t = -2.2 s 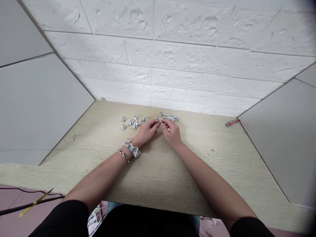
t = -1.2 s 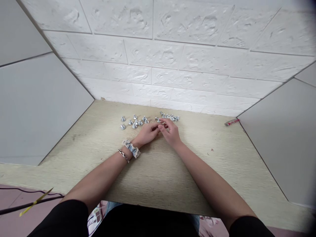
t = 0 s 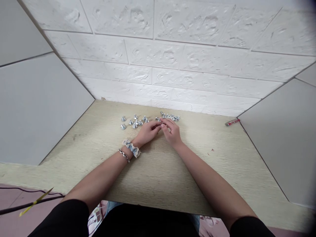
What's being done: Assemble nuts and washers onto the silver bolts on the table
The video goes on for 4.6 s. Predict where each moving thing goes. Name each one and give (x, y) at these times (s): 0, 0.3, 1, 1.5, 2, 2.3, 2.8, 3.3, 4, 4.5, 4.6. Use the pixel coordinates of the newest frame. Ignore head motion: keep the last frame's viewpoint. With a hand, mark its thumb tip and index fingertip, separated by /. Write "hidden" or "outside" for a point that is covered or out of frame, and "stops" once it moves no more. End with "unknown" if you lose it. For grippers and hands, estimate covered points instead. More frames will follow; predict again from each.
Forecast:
silver bolt with nut and washers: (161, 124) (161, 124) (160, 123) (162, 126) (160, 124) (158, 123) (157, 124) (158, 125) (156, 127) stops
left hand: (162, 127)/(165, 128) (160, 125)/(162, 123) (161, 123)/(161, 126) (161, 127)/(161, 132) (160, 124)/(162, 127) (158, 121)/(159, 125) (157, 120)/(158, 126) (160, 127)/(161, 122) (162, 128)/(160, 117) (157, 121)/(154, 113) (157, 121)/(155, 113)
right hand: (162, 124)/(159, 119) (163, 124)/(159, 121) (160, 126)/(160, 121) (160, 128)/(158, 122) (160, 127)/(156, 121) (161, 126)/(158, 123) (160, 126)/(158, 127) (159, 129)/(159, 123) (158, 130)/(153, 120) (161, 127)/(158, 126) (161, 127)/(158, 125)

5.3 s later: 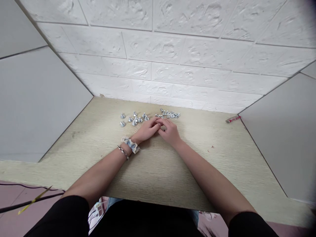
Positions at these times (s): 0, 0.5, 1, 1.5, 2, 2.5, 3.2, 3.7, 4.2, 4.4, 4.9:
silver bolt with nut and washers: (158, 123) (160, 121) (167, 134) (166, 133) (164, 128) (161, 123) (158, 122) hidden hidden hidden (158, 124)
left hand: (160, 125)/(164, 121) (158, 122)/(161, 119) (167, 138)/(169, 134) (165, 135)/(165, 135) (164, 135)/(165, 137) (163, 126)/(163, 128) (159, 118)/(161, 124) (162, 123)/(162, 116) (163, 128)/(157, 112) (159, 120)/(153, 112) (160, 120)/(160, 117)
right hand: (159, 127)/(155, 124) (165, 124)/(162, 122) (172, 118)/(169, 115) (170, 117)/(168, 114) (167, 115)/(166, 115) (168, 116)/(165, 116) (158, 123)/(156, 121) (158, 125)/(156, 123) (153, 132)/(152, 119) (153, 129)/(153, 117) (158, 124)/(156, 118)

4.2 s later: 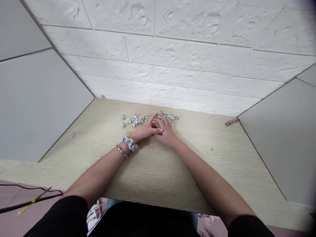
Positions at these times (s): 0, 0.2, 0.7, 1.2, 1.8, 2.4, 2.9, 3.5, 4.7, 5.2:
silver bolt with nut and washers: hidden hidden (158, 125) (159, 124) (158, 125) (160, 124) hidden hidden (135, 130) (135, 130)
left hand: (163, 130)/(158, 114) (160, 122)/(153, 113) (160, 122)/(161, 119) (160, 121)/(160, 119) (161, 121)/(160, 120) (162, 123)/(161, 122) (168, 135)/(168, 129) (168, 149)/(163, 154) (166, 135)/(164, 141) (161, 129)/(161, 133)
right hand: (153, 133)/(152, 120) (154, 130)/(153, 119) (158, 125)/(156, 120) (163, 124)/(162, 125) (167, 125)/(167, 129) (159, 125)/(155, 126) (158, 126)/(160, 128) (156, 128)/(159, 131) (158, 125)/(156, 118) (161, 127)/(157, 122)

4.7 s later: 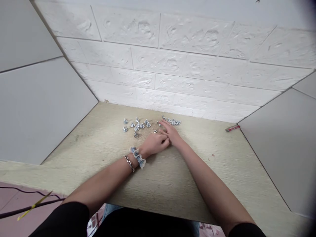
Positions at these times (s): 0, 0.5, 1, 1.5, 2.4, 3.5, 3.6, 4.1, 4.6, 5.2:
small silver washer: (156, 132) (157, 131) (159, 129) (161, 127) hidden hidden hidden hidden hidden hidden
left hand: (167, 140)/(165, 146) (162, 134)/(162, 138) (160, 133)/(161, 130) (162, 129)/(163, 130) (158, 126)/(157, 133) (159, 127)/(158, 134) (159, 127)/(159, 134) (162, 129)/(160, 135) (163, 131)/(161, 135) (159, 132)/(161, 124)
right hand: (159, 130)/(157, 123) (163, 131)/(158, 127) (163, 130)/(160, 131) (164, 126)/(161, 126) (162, 131)/(161, 123) (163, 132)/(165, 133) (163, 133)/(166, 133) (163, 128)/(161, 126) (163, 127)/(160, 126) (161, 130)/(157, 132)

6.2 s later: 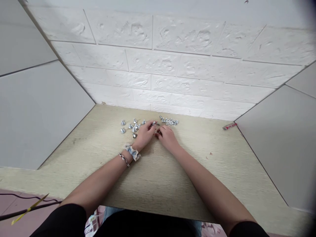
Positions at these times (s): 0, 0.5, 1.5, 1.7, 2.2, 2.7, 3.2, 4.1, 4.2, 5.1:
silver bolt: (154, 123) (157, 127) stops
left hand: (155, 126)/(157, 123) (157, 130)/(161, 128) (157, 131)/(160, 129) (158, 131)/(161, 131) (156, 131)/(160, 132) (157, 130)/(161, 130) (158, 131)/(160, 134) (158, 131)/(161, 133) (158, 131)/(160, 135) (157, 131)/(161, 128)
right hand: (157, 133)/(156, 134) (161, 129)/(155, 126) (160, 129)/(155, 129) (159, 129)/(158, 130) (157, 131)/(161, 136) (160, 129)/(156, 127) (158, 128)/(162, 136) (159, 129)/(159, 131) (159, 128)/(160, 132) (160, 130)/(156, 128)

